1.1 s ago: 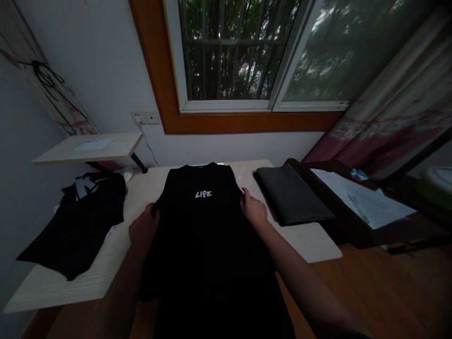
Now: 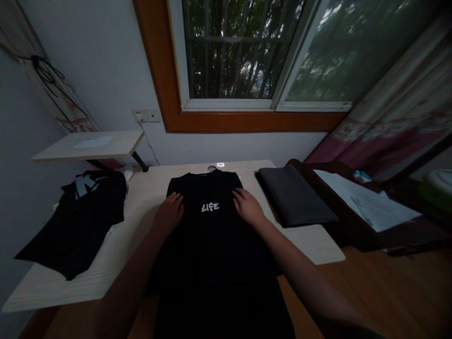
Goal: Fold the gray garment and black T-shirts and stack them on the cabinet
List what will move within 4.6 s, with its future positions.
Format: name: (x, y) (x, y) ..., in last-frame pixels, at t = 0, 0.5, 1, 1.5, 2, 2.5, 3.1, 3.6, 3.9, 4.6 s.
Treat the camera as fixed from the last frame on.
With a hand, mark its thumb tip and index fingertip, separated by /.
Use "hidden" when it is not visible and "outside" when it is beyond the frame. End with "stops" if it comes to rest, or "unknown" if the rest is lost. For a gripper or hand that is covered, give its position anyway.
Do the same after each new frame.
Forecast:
left hand: (182, 206)/(183, 198) (194, 193)/(192, 182) (193, 188)/(185, 179) stops
right hand: (235, 200)/(233, 192) (217, 189)/(218, 181) (217, 183)/(221, 175) (218, 184)/(223, 175) (227, 193)/(228, 183) (237, 204)/(236, 192) (243, 210)/(242, 197) (243, 210)/(243, 198) (247, 208)/(246, 196) (253, 205)/(255, 205)

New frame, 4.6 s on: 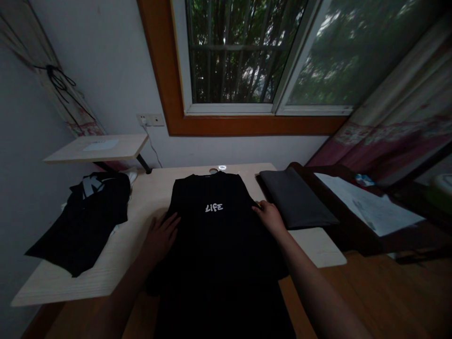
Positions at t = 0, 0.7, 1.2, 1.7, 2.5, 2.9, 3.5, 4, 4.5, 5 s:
black sleeveless T-shirt with white lettering and yellow stripe: (214, 238) (216, 237) (213, 239) (207, 239) (192, 236) (190, 235) (190, 237) (191, 236) (192, 236) (197, 236)
left hand: (175, 231)/(182, 219) (206, 206)/(209, 203) (231, 191)/(221, 175) (209, 174)/(207, 164) (181, 174)/(180, 167) (179, 182)/(177, 178) (175, 183)/(173, 178) (179, 206)/(174, 192) (177, 205)/(175, 194) (180, 204)/(180, 195)
right hand: (254, 207)/(255, 207) (241, 203)/(243, 205) (225, 217)/(224, 212) (223, 215)/(222, 212) (175, 219)/(174, 212) (172, 227)/(168, 222) (185, 220)/(180, 218) (207, 216)/(201, 211) (213, 206)/(212, 199) (220, 209)/(216, 197)

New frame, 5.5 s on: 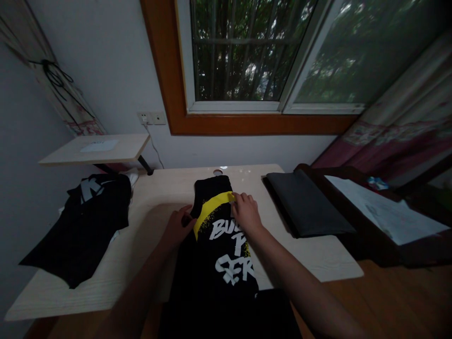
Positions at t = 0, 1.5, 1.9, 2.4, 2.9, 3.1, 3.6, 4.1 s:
black sleeveless T-shirt with white lettering and yellow stripe: (215, 245) (212, 240) (210, 239) (210, 240) (208, 240) (209, 241) (210, 242) (208, 237)
left hand: (194, 219)/(192, 206) (186, 221)/(187, 210) (184, 222)/(187, 211) (184, 224)/(188, 213) (186, 223)/(192, 213) (186, 223)/(192, 212) (187, 221)/(188, 211) (186, 213)/(188, 207)
right hand: (234, 205)/(232, 194) (201, 179)/(199, 177) (199, 179)/(198, 176) (203, 191)/(199, 187) (198, 194)/(197, 185) (204, 195)/(201, 187) (233, 217)/(230, 208) (229, 207)/(226, 208)

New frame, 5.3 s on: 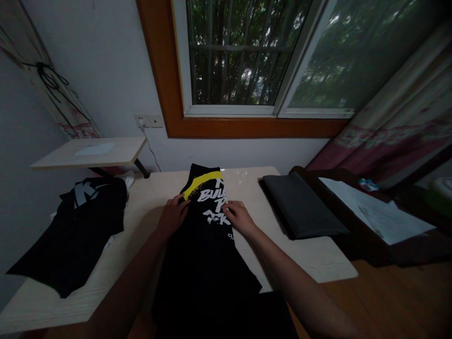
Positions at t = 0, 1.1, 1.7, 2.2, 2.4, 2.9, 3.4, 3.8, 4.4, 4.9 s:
black sleeveless T-shirt with white lettering and yellow stripe: (203, 224) (207, 219) (211, 222) (213, 223) (212, 222) (211, 214) (210, 215) stops
left hand: (186, 208)/(191, 201) (192, 202)/(197, 193) (231, 270)/(227, 254) (209, 239)/(214, 231) (197, 231)/(199, 219) (197, 219)/(200, 208) (225, 240)/(224, 234) (225, 240)/(228, 240) (195, 244)/(199, 243) (198, 254)/(199, 244)
right hand: (224, 209)/(221, 209) (228, 199)/(225, 199) (243, 228)/(241, 232) (239, 233)/(234, 221) (233, 226)/(229, 216) (228, 208)/(224, 202) (244, 230)/(242, 226) (247, 240)/(245, 233) (243, 252)/(237, 247) (246, 255)/(243, 251)

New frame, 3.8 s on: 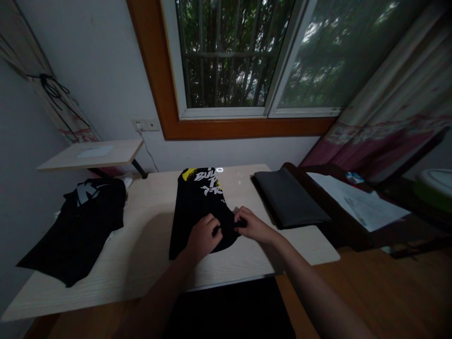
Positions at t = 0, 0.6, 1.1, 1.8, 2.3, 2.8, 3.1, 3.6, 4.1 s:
left hand: (217, 230)/(220, 230) (188, 233)/(192, 232) (192, 243)/(193, 235) (190, 253)/(194, 247) (175, 249)/(180, 248) (173, 249)/(174, 253) (174, 230)/(174, 236) (181, 219)/(180, 222) (178, 225)/(175, 224)
right hand: (238, 229)/(236, 223) (234, 240)/(227, 235) (236, 242)/(232, 238) (239, 243)/(235, 239) (237, 247)/(230, 242) (235, 248)/(226, 245) (235, 249)/(227, 247) (222, 240)/(227, 244) (215, 237)/(215, 239)

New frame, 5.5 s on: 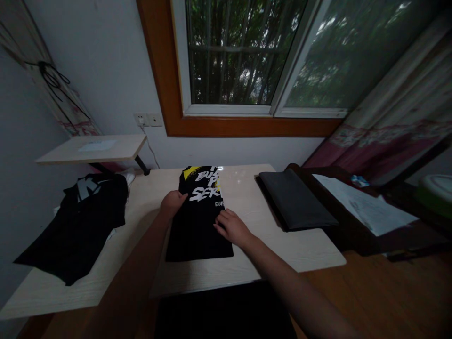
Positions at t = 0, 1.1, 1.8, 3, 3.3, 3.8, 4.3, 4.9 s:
black sleeveless T-shirt with white lettering and yellow stripe: (201, 210) (199, 211) (201, 211) (203, 220) stops
left hand: (186, 195)/(183, 200) (185, 205)/(186, 199) (183, 213)/(184, 205) (184, 194)/(183, 197) (179, 194)/(179, 196) (181, 185)/(181, 187) (188, 195)/(180, 184) (184, 198)/(186, 188)
right hand: (216, 225)/(217, 225) (214, 249)/(212, 235) (221, 216)/(217, 209) (224, 224)/(221, 221) (224, 225)/(221, 221) (224, 226)/(221, 222) (224, 228)/(221, 223) (224, 231)/(221, 227)

